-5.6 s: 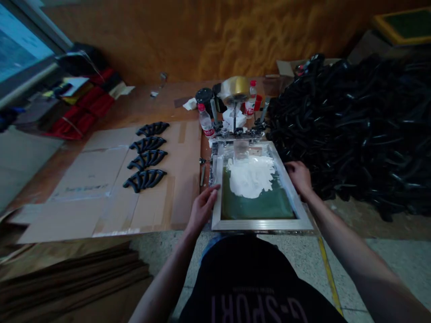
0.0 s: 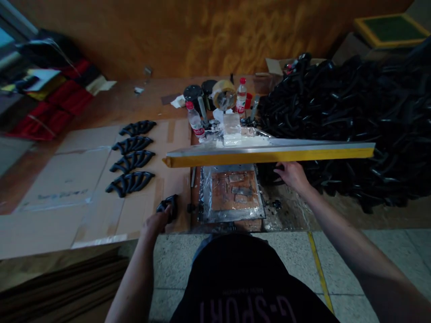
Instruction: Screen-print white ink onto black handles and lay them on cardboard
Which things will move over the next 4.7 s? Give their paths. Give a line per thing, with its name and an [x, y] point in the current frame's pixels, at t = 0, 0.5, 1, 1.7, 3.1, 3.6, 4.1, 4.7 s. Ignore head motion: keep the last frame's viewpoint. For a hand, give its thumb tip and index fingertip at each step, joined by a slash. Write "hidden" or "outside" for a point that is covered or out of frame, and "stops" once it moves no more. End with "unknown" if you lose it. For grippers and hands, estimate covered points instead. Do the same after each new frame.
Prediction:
aluminium screen-printing frame with green mesh: [259, 149] [261, 150] [252, 166] [241, 184] [258, 149] [258, 149] [243, 184] [241, 184]
ink-covered squeegee block: [232, 126] [232, 126] [232, 158] [232, 196] [228, 127] [228, 127] [228, 127] [232, 194]
black plastic handle: hidden [231, 186] hidden hidden hidden hidden [155, 215] [155, 215]
left hand: [172, 209]/[169, 220] [178, 157]/[196, 153] unknown
right hand: [274, 171]/[274, 170] [241, 188]/[234, 184] [239, 163]/[239, 151] [239, 194]/[233, 194] [291, 179]/[286, 174] [243, 188]/[234, 185] [265, 158]/[265, 150] [242, 194]/[237, 196]

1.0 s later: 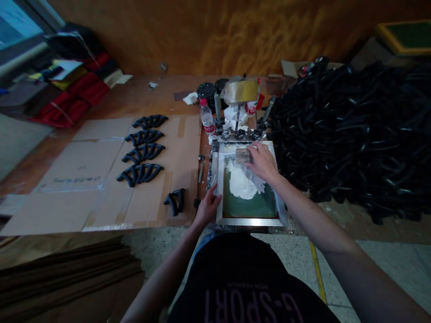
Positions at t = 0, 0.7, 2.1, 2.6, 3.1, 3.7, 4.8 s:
aluminium screen-printing frame with green mesh: [263, 165] [250, 183] [275, 148] [275, 148] [252, 183] [249, 183] [279, 148]
ink-covered squeegee block: [243, 156] [241, 194] [242, 126] [242, 126] [242, 126] [242, 191] [244, 124]
right hand: [250, 162]/[250, 150] [248, 192]/[242, 192] [300, 182]/[295, 177] [252, 188]/[242, 184] [277, 159]/[277, 151] [251, 192]/[245, 195] [250, 184]/[253, 183]

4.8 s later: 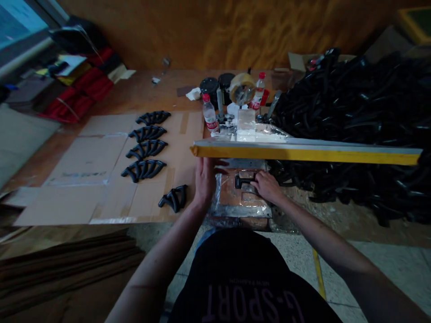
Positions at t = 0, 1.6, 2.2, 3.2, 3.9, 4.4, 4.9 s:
aluminium screen-printing frame with green mesh: [283, 147] [257, 181] [252, 181] [281, 154] [266, 129] stops
ink-covered squeegee block: [246, 121] [246, 121] [242, 188] [245, 123] stops
black plastic handle: [244, 181] [161, 209] stops
black plastic handle: hidden hidden hidden [243, 184] [197, 190] [139, 220] [155, 220]
left hand: [209, 154]/[220, 152] [212, 185]/[219, 183] [223, 195]/[219, 186] [200, 144]/[216, 144] [202, 195]/[211, 195] [159, 221]/[159, 217] [167, 216]/[166, 220]
right hand: [252, 183]/[256, 182] [276, 172]/[274, 170] [254, 189]/[248, 191] [286, 151]/[284, 159] [209, 198]/[209, 202] [178, 200]/[177, 201] [177, 199]/[185, 197]

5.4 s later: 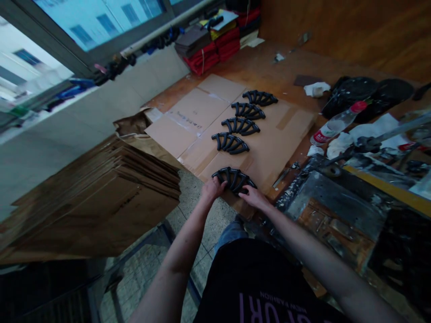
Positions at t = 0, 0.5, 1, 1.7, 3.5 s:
ink-covered squeegee block: [423, 187] [423, 187] [423, 187] [423, 187] [372, 212]
black plastic handle: [248, 184] [243, 180] [227, 166] stops
black plastic handle: [240, 181] [237, 175] [223, 160] stops
black plastic handle: [234, 178] [231, 171] [218, 155] hidden [247, 182]
black plastic handle: [227, 175] [224, 169] [212, 154] stops
black plastic handle: [219, 177] [215, 172] [204, 155] stops
left hand: [226, 182]/[219, 182] [232, 190]/[233, 178] [221, 171]/[220, 161] [237, 151]/[231, 145] unknown
right hand: [240, 194]/[242, 188] [233, 188]/[237, 182] [239, 190]/[238, 184] [285, 203]/[281, 197] [380, 228]/[392, 212]

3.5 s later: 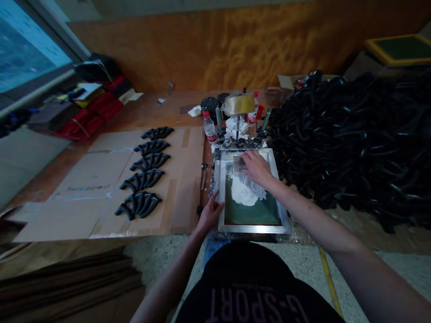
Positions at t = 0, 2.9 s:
right hand: [245, 170]/[242, 158] [277, 176]/[270, 171]

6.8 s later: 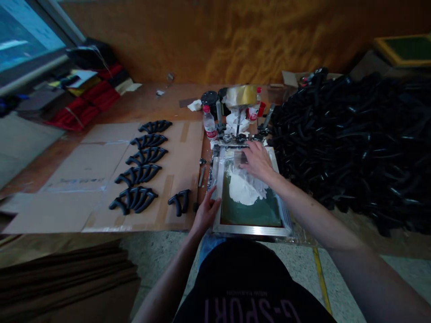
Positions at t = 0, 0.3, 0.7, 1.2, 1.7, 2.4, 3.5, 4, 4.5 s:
aluminium screen-printing frame with green mesh: [252, 188] [249, 188] [249, 187] [250, 189] [251, 188] [250, 189] [279, 148] stops
ink-covered squeegee block: [240, 159] [238, 181] [237, 191] [235, 166] [238, 167] [237, 166] [248, 130] stops
black plastic handle: hidden hidden hidden hidden hidden hidden [197, 196] [167, 206] [166, 204]
left hand: [220, 199]/[215, 188] [221, 201]/[217, 191] [221, 200]/[217, 191] [220, 200]/[216, 191] [219, 199]/[215, 190] [219, 199]/[216, 190] [205, 200]/[209, 203] [173, 207]/[168, 215] [179, 206]/[174, 206]
right hand: [240, 163]/[241, 151] [242, 185]/[241, 186] [244, 194]/[242, 196] [238, 171]/[239, 164] [238, 172]/[240, 156] [240, 170]/[240, 162] [245, 193]/[242, 196] [286, 186]/[288, 182] [286, 189]/[286, 185]

